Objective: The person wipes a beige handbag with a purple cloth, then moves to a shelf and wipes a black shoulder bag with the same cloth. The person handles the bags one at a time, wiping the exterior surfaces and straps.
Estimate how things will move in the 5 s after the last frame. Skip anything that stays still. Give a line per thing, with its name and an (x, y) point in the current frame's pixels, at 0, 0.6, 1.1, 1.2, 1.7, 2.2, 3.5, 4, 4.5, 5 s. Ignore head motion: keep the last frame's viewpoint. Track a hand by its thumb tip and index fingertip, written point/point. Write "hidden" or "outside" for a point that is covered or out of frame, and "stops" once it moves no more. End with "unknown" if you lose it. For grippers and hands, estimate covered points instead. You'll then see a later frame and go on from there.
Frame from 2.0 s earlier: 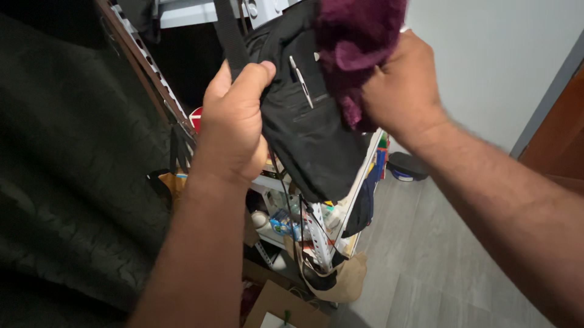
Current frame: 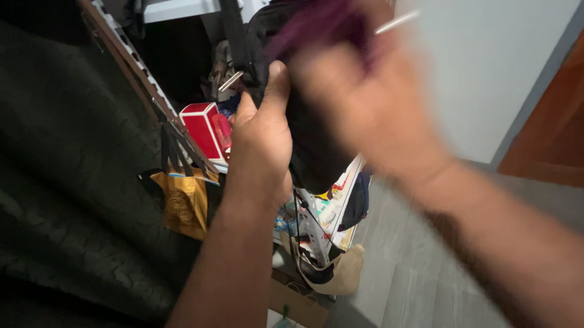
purple cloth: (324, 29) (311, 38) (275, 68) (297, 60) (272, 88) (381, 99) (394, 128) (339, 85) (283, 63) (355, 39)
black shoulder bag: (315, 118) (311, 112) (289, 116) (293, 115) (299, 30) (298, 94) (315, 100) (283, 89) (308, 142) (296, 70)
left hand: (291, 87)/(294, 67) (258, 68)/(284, 71) (252, 77)/(277, 66) (245, 73)/(264, 73) (245, 68)/(278, 63) (243, 59)/(280, 60) (254, 94)/(255, 91) (315, 87)/(311, 87) (288, 101)/(296, 79) (223, 70)/(215, 61)
right hand: (330, 68)/(338, 36) (353, 54)/(332, 12) (289, 116)/(280, 65) (304, 104)/(300, 63) (305, 129)/(300, 73) (378, 90)/(361, 96) (391, 86)/(354, 90) (322, 102)/(308, 90) (328, 96)/(300, 49) (361, 29)/(354, 24)

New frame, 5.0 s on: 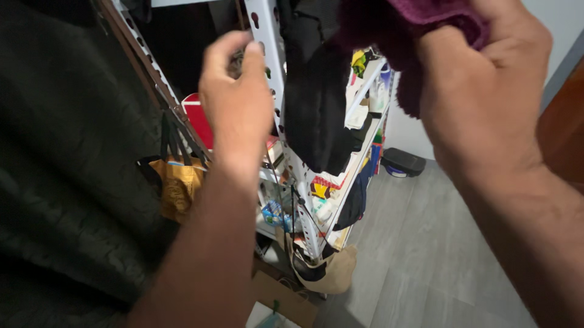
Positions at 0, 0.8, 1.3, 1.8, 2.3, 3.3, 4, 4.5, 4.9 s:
purple cloth: (406, 27) (327, 38) (257, 75) (262, 117) (266, 153) (272, 95) (253, 162) (251, 223) (248, 122)
brown leather belt: hidden (281, 146) (273, 163) (272, 136) (281, 138) (285, 143) (265, 135) (270, 156) (274, 160)
left hand: (255, 50)/(246, 40) (271, 81)/(293, 79) (273, 111)/(283, 111) (275, 141)/(290, 134) (281, 172)/(294, 181) (274, 193)/(287, 199) (264, 207)/(280, 199) (261, 244)/(274, 237) (260, 250)/(275, 250)
right hand: (416, 17)/(407, 12) outside/(337, 25) (292, 82)/(268, 67) unknown

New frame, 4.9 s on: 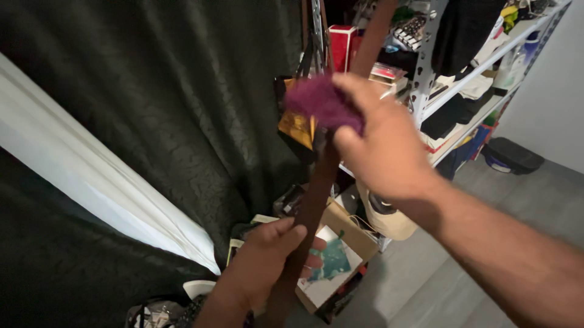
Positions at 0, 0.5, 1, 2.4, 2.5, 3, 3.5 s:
purple cloth: (321, 103) (288, 209) (319, 143) (358, 137) (369, 160) (397, 95) (391, 165)
brown leather belt: (332, 146) (337, 145) (336, 133) (345, 101) (344, 108) (354, 108) (332, 100)
left hand: (301, 228)/(314, 233) (297, 229)/(308, 227) (296, 223)/(311, 229) (357, 104)/(361, 103) (342, 104)/(351, 100) (347, 75)/(360, 67) (316, 64)/(331, 56)
right hand: (345, 137)/(331, 100) (322, 209)/(305, 189) (342, 157)/(327, 136) (375, 175)/(369, 149) (383, 186)/(379, 173) (393, 109)/(393, 100) (381, 195)/(379, 167)

